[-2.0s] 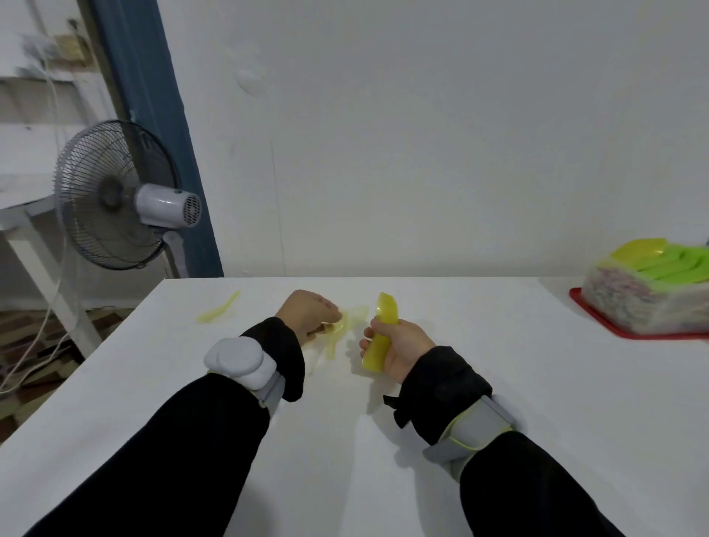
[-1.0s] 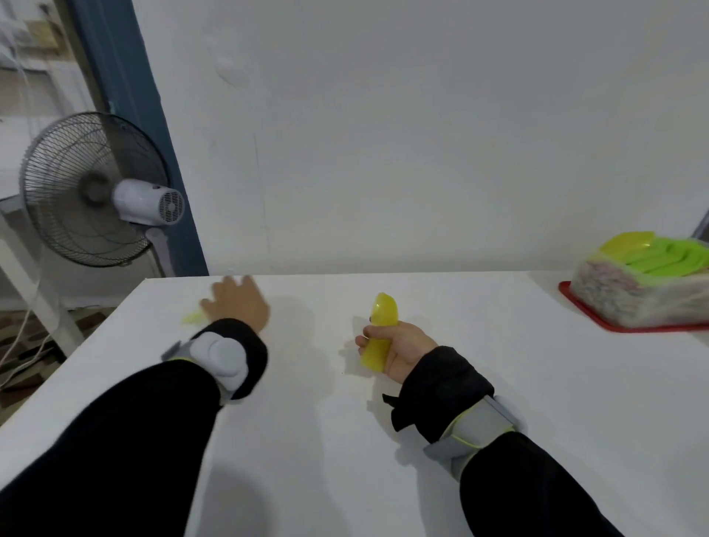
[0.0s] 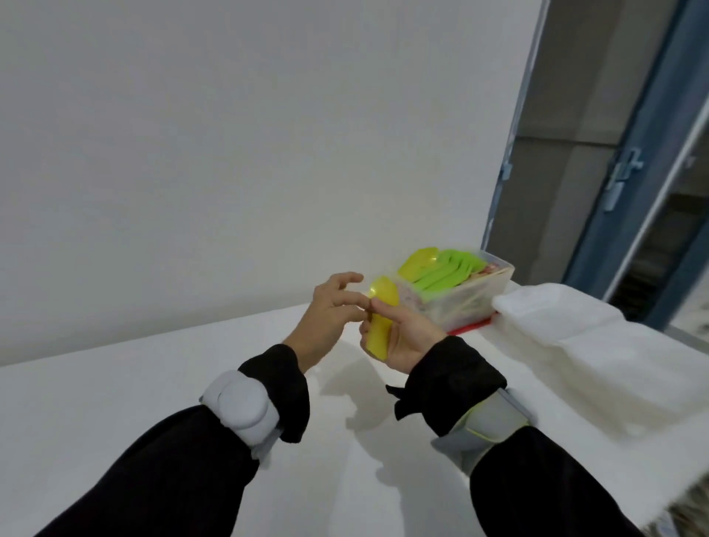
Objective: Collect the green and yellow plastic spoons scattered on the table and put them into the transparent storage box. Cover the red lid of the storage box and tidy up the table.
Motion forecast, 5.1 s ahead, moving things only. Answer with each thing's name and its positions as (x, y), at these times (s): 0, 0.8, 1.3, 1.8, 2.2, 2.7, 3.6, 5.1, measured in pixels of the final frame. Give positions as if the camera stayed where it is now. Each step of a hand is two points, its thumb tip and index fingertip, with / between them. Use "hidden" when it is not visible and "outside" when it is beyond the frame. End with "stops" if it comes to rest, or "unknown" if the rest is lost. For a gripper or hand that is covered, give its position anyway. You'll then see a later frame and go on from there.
stack of yellow plastic spoons: (381, 318) (427, 258) (410, 269) (342, 277) (245, 333) (256, 329) (277, 323) hidden
transparent storage box: (456, 292) (456, 292) (449, 300) (402, 310) (293, 390) (271, 411) stops
red plastic lid: (470, 326) (470, 326) (470, 326) (470, 326) (470, 326) (470, 326) (434, 314) (309, 318)
left hand: (367, 314)/(379, 312) (413, 286)/(409, 271) (394, 278)/(402, 284) (311, 286)/(323, 289) (203, 329)/(210, 345) (266, 314)/(269, 322) (257, 304)/(257, 312) (302, 309)/(288, 286)
right hand: (366, 299)/(363, 302) (435, 256)/(420, 241) (431, 255)/(409, 245) (371, 254)/(350, 247) (279, 321)/(264, 292) (271, 323)/(265, 318) (397, 329)/(395, 323) (362, 305)/(353, 319)

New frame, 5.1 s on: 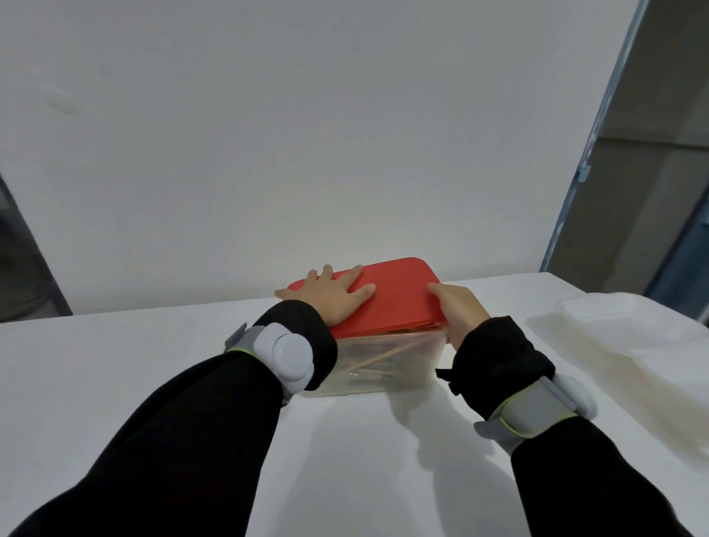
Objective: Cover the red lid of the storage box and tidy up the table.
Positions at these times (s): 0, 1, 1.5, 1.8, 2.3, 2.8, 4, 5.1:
transparent storage box: (374, 352) (374, 352) (374, 352) (374, 352) (362, 353) (375, 355) (362, 365) (362, 365)
red plastic lid: (374, 297) (369, 305) (343, 306) (341, 309) (366, 304) (380, 303) (363, 308) (368, 309)
left hand: (373, 284)/(360, 264) (374, 287)/(365, 265) (305, 274)/(300, 286) (300, 284)/(294, 286) (336, 269)/(331, 287) (368, 268)/(353, 287) (349, 278)/(339, 272) (366, 275)/(349, 289)
right hand: (429, 287)/(419, 298) (411, 283)/(409, 261) (345, 285)/(360, 267) (344, 285)/(359, 268) (405, 271)/(424, 281) (405, 280)/(412, 290) (379, 290)/(380, 272) (371, 291)/(392, 271)

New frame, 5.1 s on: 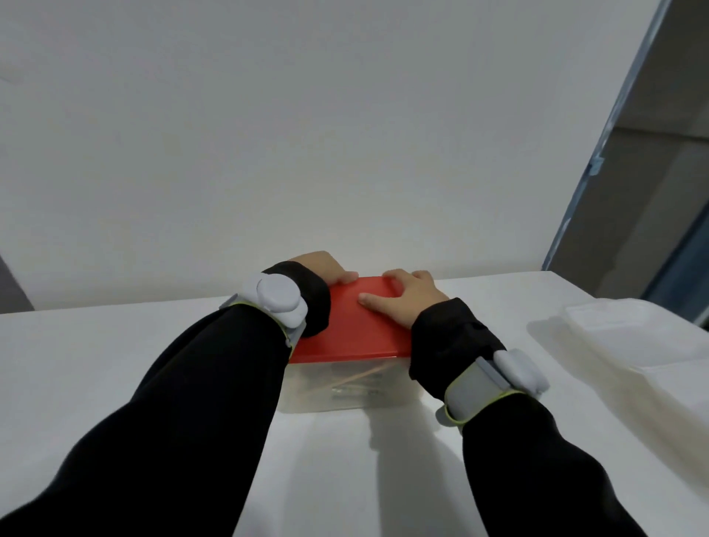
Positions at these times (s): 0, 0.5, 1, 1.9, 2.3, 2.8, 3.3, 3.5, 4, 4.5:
transparent storage box: (350, 376) (355, 379) (358, 384) (341, 367) (303, 310) (303, 293) (289, 294) (298, 292) stops
red plastic lid: (354, 321) (364, 322) (363, 327) (339, 313) (309, 261) (306, 252) (295, 253) (302, 252) stops
white foam clamshell container: (651, 354) (651, 354) (651, 354) (651, 354) (651, 354) (651, 354) (651, 354) (651, 354) outside (538, 310)
left hand: (356, 276)/(337, 290) (358, 274)/(344, 283) (376, 272)/(347, 289) (321, 280)/(309, 284) (287, 288)/(289, 251) (280, 273)/(282, 240) (382, 293)/(376, 272) (617, 327)/(554, 317) (671, 402)/(615, 352) (450, 321)/(437, 297)
right hand: (359, 296)/(384, 272) (405, 276)/(406, 298) (408, 273)/(404, 272) (354, 368)/(346, 284) (321, 279)/(310, 255) (312, 274)/(309, 244) (427, 291)/(418, 282) (611, 306)/(611, 284) outside (539, 321)/(542, 306)

